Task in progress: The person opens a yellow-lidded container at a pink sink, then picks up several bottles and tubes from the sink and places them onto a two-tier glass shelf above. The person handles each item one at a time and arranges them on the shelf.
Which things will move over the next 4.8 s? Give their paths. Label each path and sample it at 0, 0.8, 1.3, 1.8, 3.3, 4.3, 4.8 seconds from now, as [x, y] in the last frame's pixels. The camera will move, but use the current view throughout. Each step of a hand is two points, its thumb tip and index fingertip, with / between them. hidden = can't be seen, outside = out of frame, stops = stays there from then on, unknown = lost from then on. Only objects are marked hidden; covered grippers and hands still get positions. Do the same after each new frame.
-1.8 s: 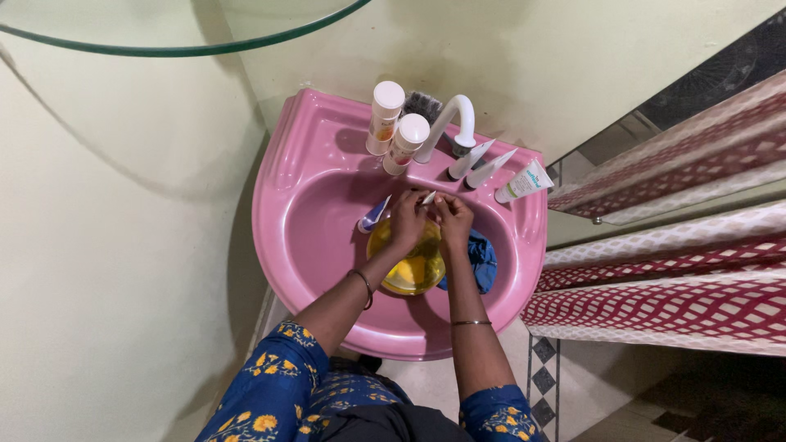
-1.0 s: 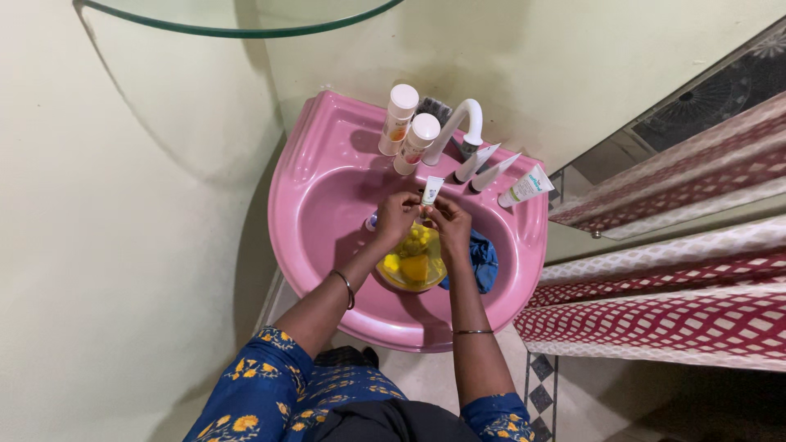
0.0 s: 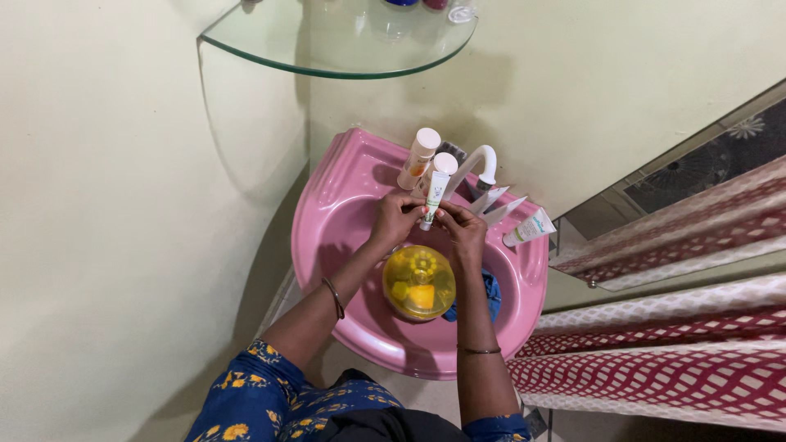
small white tube with green band: [435, 198] [414, 161] [378, 90] outside outside hidden hidden
left hand: [426, 209]/[426, 203] [403, 177]/[404, 165] [372, 115]/[371, 101] outside outside outside outside
right hand: [439, 211]/[439, 202] [423, 176]/[424, 163] [395, 112]/[393, 98] outside outside outside outside

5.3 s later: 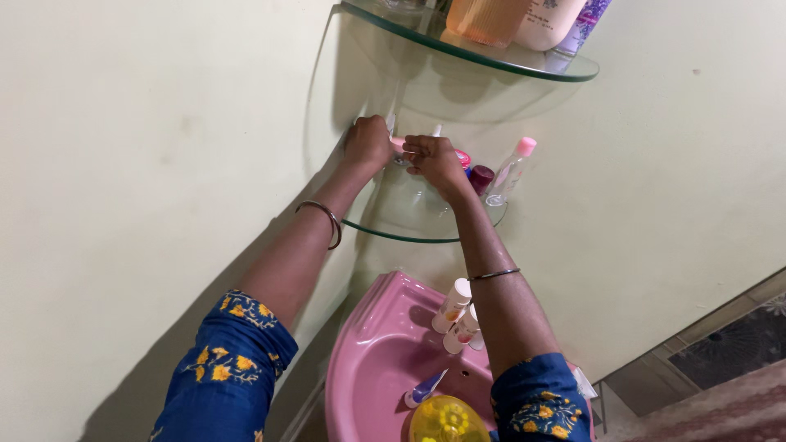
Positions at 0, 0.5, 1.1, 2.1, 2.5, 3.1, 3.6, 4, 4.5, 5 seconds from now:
small white tube with green band: [389, 125] [400, 144] [419, 178] stops
white tube with black cap: [559, 439] [559, 439] [559, 439] [559, 439] [559, 439] [559, 439] [581, 437] outside outside outside
left hand: [387, 145]/[381, 138] [426, 143]/[421, 168] [516, 282]/[522, 277] outside outside outside outside outside outside outside
right hand: [409, 156]/[404, 139] [438, 180]/[430, 154] [532, 308]/[531, 278] outside outside outside outside outside outside outside

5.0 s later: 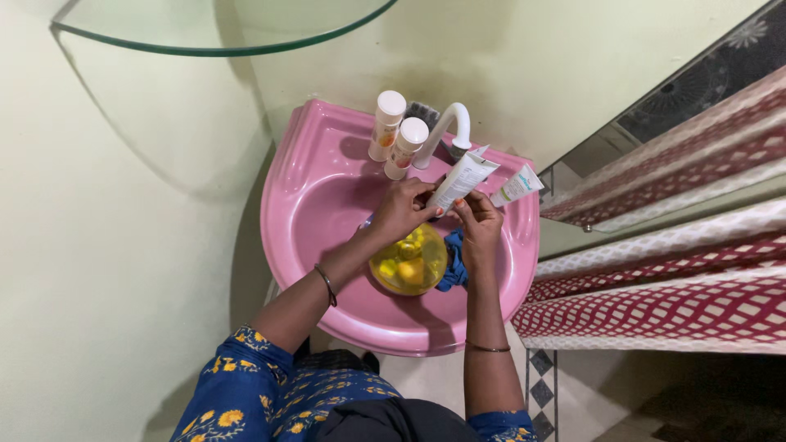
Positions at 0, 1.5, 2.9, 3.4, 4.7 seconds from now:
white tube with black cap: [461, 182] outside outside outside outside
left hand: [441, 212]/[438, 189] outside outside outside outside
right hand: [458, 200]/[458, 191] outside outside outside outside

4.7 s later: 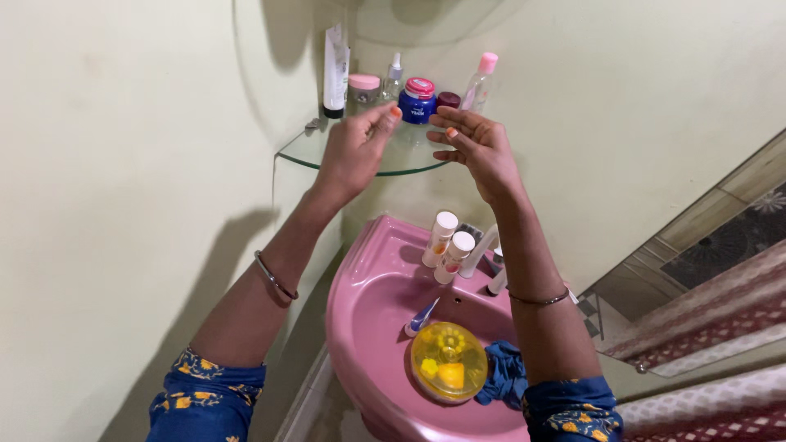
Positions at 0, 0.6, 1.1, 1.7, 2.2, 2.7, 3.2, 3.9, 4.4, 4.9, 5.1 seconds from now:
white tube with teal logo: [577, 317] [577, 317] [577, 317] [577, 317] [680, 290] [681, 295] [643, 299] [528, 280] [459, 141] [380, 36] [370, 31]
left hand: [396, 114]/[393, 107] [522, 259]/[517, 246] [550, 352]/[546, 338] [526, 373]/[503, 341] [557, 400]/[546, 361] [556, 385]/[556, 363] [546, 351]/[536, 327] [500, 302]/[488, 278] [454, 181]/[439, 151] [384, 62]/[363, 41] [372, 56]/[352, 35]
right hand: [448, 129]/[440, 110] [552, 265]/[543, 243] [604, 343]/[598, 327] [583, 397]/[582, 389] [569, 380]/[576, 374] [575, 383]/[572, 374] [561, 342]/[555, 331] [513, 288]/[505, 275] [470, 161]/[458, 148] [407, 53]/[399, 43] [404, 58]/[396, 47]

